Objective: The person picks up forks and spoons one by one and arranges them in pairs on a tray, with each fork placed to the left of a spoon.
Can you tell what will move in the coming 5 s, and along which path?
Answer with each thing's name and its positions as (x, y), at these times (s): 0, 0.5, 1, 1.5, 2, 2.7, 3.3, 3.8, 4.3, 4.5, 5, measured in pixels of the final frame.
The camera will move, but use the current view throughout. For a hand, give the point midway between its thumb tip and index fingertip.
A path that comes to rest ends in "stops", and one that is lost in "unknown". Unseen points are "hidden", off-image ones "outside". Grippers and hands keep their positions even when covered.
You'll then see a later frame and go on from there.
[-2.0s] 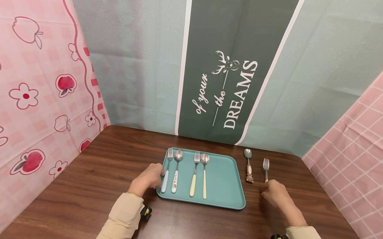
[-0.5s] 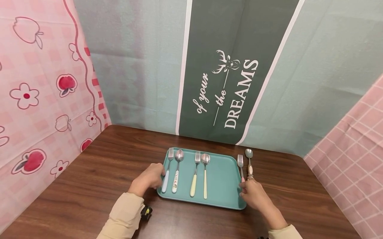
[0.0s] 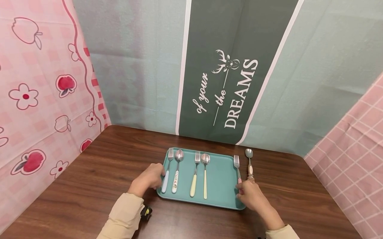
pink-handled fork: (239, 178) (232, 179) (229, 180) (226, 180) stops
right hand: (243, 197) (236, 198) (233, 200) (230, 200) (228, 199) (226, 197) (226, 196) (226, 196) (227, 193) stops

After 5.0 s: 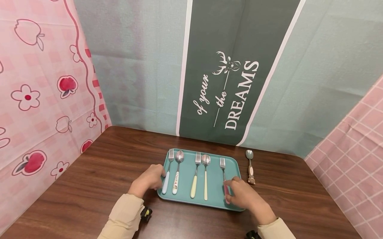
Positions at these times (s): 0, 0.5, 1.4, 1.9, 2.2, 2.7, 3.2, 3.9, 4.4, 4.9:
right hand: (229, 193) (234, 189) (250, 181) (252, 178) (253, 176) (251, 175) (252, 176) (252, 176) (256, 174) (256, 176)

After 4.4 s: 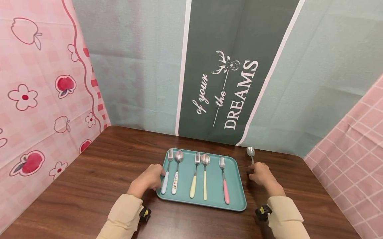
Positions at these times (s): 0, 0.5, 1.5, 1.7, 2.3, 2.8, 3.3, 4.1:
spoon with brown figurine handle: (253, 165) (253, 167) (240, 171) (238, 173) (233, 175) (233, 176) (233, 177) hidden
right hand: (256, 174) (255, 176) (242, 183) (239, 185) (237, 191) (235, 193) (235, 195) unknown

